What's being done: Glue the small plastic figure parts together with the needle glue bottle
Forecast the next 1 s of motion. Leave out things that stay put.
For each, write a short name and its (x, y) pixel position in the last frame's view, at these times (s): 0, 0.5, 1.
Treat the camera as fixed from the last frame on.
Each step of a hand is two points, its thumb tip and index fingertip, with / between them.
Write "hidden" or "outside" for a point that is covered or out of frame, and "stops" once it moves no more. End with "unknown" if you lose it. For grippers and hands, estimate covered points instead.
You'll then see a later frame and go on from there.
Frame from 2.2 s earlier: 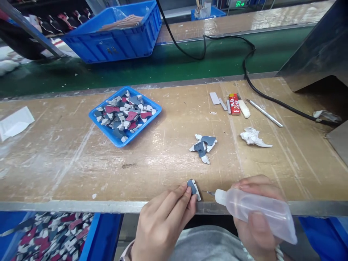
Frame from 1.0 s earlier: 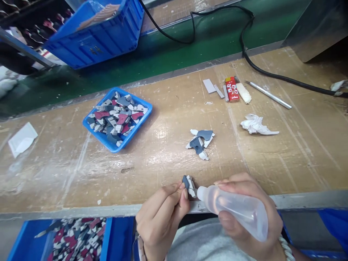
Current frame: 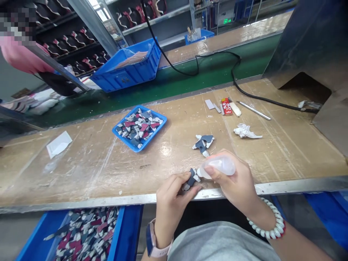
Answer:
translucent needle-tip glue bottle: (217, 168) (243, 152) (243, 154)
grey-blue and white plastic figure part: (191, 180) (188, 178) (199, 197)
left hand: (196, 183)/(193, 178) (190, 181)/(191, 175) (205, 205)/(200, 194)
right hand: (204, 166)/(207, 165) (243, 156)/(250, 147) (241, 163)/(252, 148)

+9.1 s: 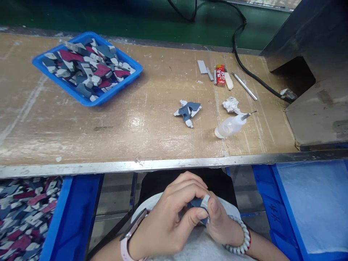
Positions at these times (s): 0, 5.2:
grey-blue and white plastic figure part: (200, 206) (280, 177)
left hand: (215, 216)/(215, 207) (174, 142)/(175, 131)
right hand: (210, 200)/(186, 212) (288, 185)/(283, 182)

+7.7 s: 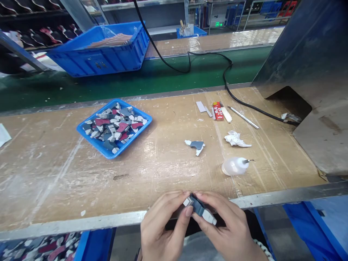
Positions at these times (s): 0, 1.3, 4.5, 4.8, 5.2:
translucent needle-tip glue bottle: (235, 167) (235, 167) hidden (233, 188) (236, 189)
grey-blue and white plastic figure part: (198, 207) (196, 200) (180, 179) (183, 185) (189, 184)
left hand: (187, 209)/(192, 199) (193, 199)/(199, 191) (180, 204)/(188, 195) (181, 194)/(187, 187) (186, 197)/(188, 186)
right hand: (197, 212)/(198, 198) (229, 179)/(244, 160) unknown

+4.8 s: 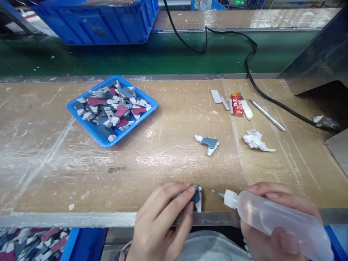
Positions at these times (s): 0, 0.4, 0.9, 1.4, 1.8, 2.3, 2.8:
translucent needle-tip glue bottle: (280, 221) (285, 229) (265, 233) (259, 233) (264, 247) (279, 203) (246, 173)
grey-blue and white plastic figure part: (196, 196) (200, 195) (199, 191) (199, 190) (198, 191) (196, 196) (210, 228)
left hand: (188, 201)/(197, 195) (196, 207)/(198, 192) (194, 201)/(197, 195) (195, 196)/(199, 200) (194, 196)/(196, 200) (190, 204)/(197, 195) (204, 234)/(212, 220)
right hand: (260, 225)/(262, 200) (275, 229)/(274, 209) (238, 232)/(260, 214) (238, 227)/(254, 217) (242, 238)/(256, 231) (261, 210)/(281, 197) (244, 184)/(261, 167)

